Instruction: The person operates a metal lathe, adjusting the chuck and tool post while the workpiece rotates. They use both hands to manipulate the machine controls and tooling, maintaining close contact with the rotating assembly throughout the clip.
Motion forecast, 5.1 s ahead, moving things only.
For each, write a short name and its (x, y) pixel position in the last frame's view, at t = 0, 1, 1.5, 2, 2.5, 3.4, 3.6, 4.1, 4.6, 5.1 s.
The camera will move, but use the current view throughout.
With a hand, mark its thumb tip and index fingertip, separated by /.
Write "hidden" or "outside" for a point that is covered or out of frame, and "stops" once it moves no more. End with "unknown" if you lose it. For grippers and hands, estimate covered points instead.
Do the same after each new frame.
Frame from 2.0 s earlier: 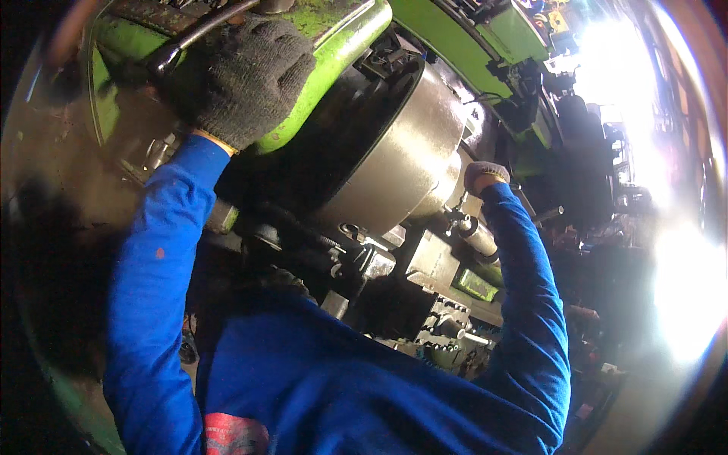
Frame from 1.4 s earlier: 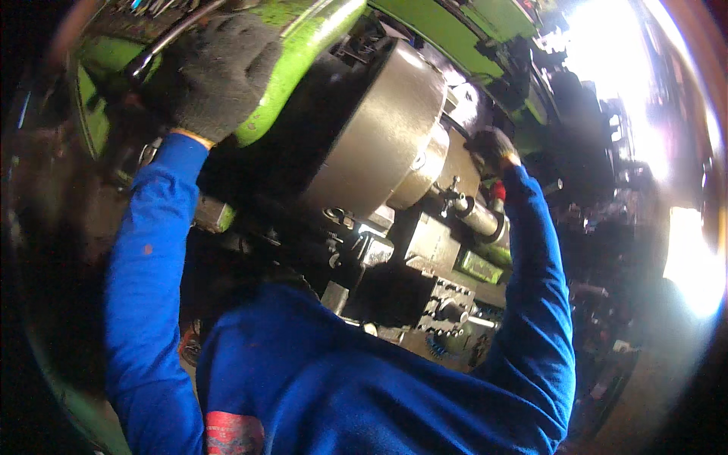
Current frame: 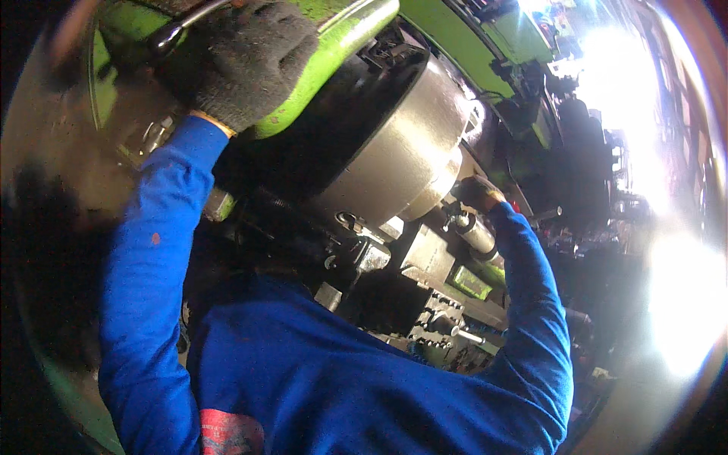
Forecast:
short metal lever rod: (460, 198) (458, 196) (456, 196) (457, 194) hidden hidden hidden (468, 154) (454, 190) (450, 194)
left hand: (309, 40)/(308, 29) (296, 42)/(299, 28) (296, 38)/(295, 25) (300, 43)/(299, 28) (305, 41)/(306, 28) (314, 42)/(309, 34) (317, 43)/(313, 35) (312, 39)/(309, 31) (282, 36)/(281, 23) (275, 34)/(275, 19)
right hand: (458, 190)/(455, 191) (469, 191)/(461, 190) (453, 182)/(451, 186) (453, 181)/(459, 180) (452, 180)/(457, 178) (459, 175)/(467, 170) (463, 176)/(472, 171) (471, 155)/(464, 153) (457, 184)/(451, 183) (458, 188)/(448, 182)

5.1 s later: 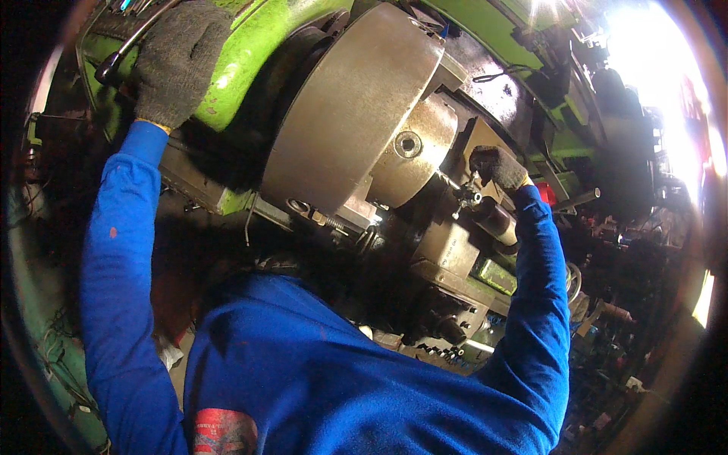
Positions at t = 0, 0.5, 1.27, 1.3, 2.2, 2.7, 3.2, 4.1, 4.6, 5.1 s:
short metal lever rod: (472, 176) (476, 179) (474, 174) (473, 174) (507, 140) (472, 177) stops
left hand: (217, 27)/(216, 14) (227, 26)/(227, 13) (236, 29)/(232, 29) (236, 29)/(232, 29) (259, 30)/(251, 21) (232, 28)/(228, 22) (235, 27)/(231, 23) (234, 35)/(231, 32) (238, 27)/(232, 29) (227, 29)/(221, 27)
right hand: (480, 169)/(469, 163) (475, 172)/(473, 171) (468, 148)/(482, 152) (468, 149)/(482, 153) (517, 151)/(512, 143) (480, 173)/(471, 166) (480, 181)/(468, 168) (477, 160)/(476, 163) (454, 156)/(468, 151) (456, 147)/(462, 147)

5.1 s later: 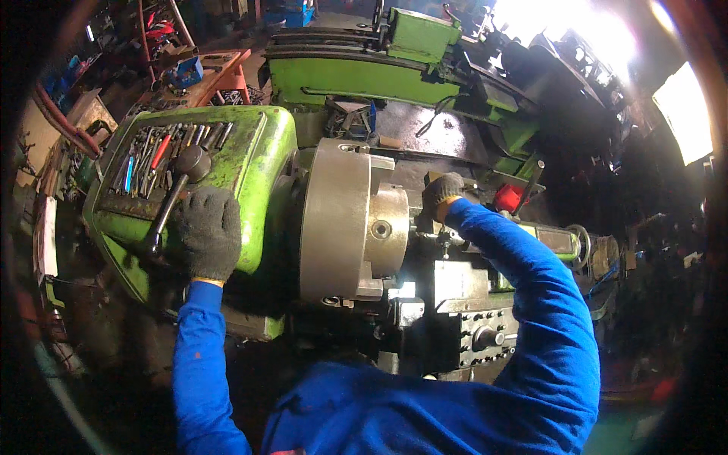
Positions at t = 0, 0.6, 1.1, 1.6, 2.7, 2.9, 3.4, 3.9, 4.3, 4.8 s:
right hand: (425, 206)/(430, 203) (455, 217)/(443, 213) (447, 217)/(435, 214) (454, 225)/(438, 216) (436, 212)/(441, 208) (432, 214)/(433, 209) (431, 214)/(441, 209) (431, 202)/(436, 196) (433, 187)/(439, 182) (455, 217)/(450, 217)

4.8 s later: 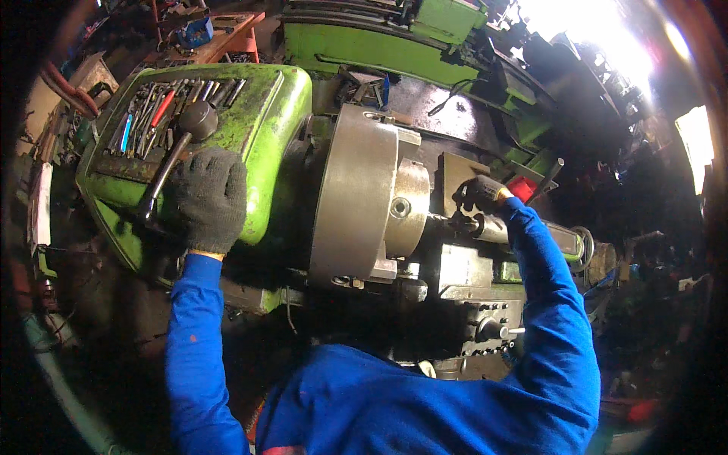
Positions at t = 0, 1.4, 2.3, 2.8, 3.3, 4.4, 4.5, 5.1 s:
left hand: (239, 165)/(233, 163) (241, 163)/(236, 165) (268, 137)/(260, 120) unknown
right hand: (466, 203)/(461, 202) (455, 202)/(460, 205) (542, 180)/(533, 178) (544, 203)/(538, 199) (526, 179)/(519, 176) (462, 197)/(456, 197) (465, 198)/(457, 197) (462, 204)/(455, 202)

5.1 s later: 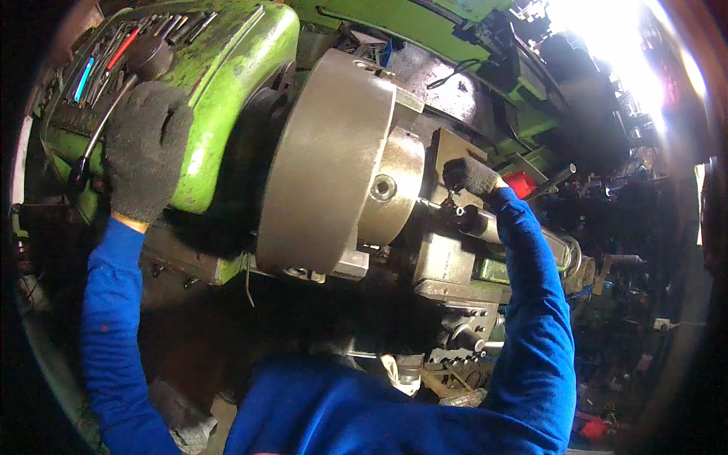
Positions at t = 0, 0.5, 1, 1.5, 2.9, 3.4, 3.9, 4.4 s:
short metal lever rod: (450, 191) (444, 195) (449, 182) (446, 187) (450, 193) (457, 171) (450, 193) (451, 194)
left hand: (180, 106)/(176, 101) (170, 113)/(164, 108) (170, 112)/(162, 108) (169, 114)/(162, 109) (178, 113)/(174, 103) (181, 112)/(176, 104) (177, 113)/(172, 105) (167, 121)/(165, 105)
right hand: (452, 187)/(444, 183) (445, 181)/(433, 173) (450, 168)/(445, 175) (453, 180)/(447, 174) (452, 194)/(442, 188) (459, 184)/(447, 181) (454, 190)/(442, 182) (449, 184)/(437, 180)

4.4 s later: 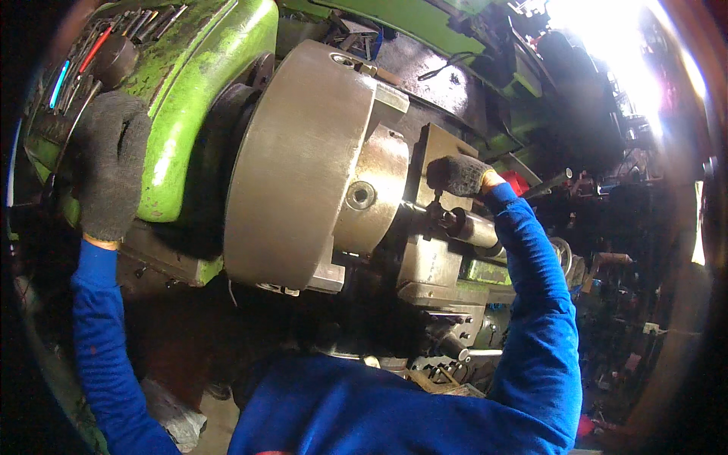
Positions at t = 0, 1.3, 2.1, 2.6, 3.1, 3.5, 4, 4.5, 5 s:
short metal lever rod: (438, 193) (441, 188) (441, 188) (440, 171) (441, 190) stops
right hand: (436, 183)/(424, 178) (444, 174)/(446, 184) (445, 172)/(450, 171) (443, 165)/(436, 162) (443, 186)/(433, 182) (438, 185)/(428, 182) (431, 177)/(429, 172) (430, 174)/(430, 171) (431, 176)/(420, 172)

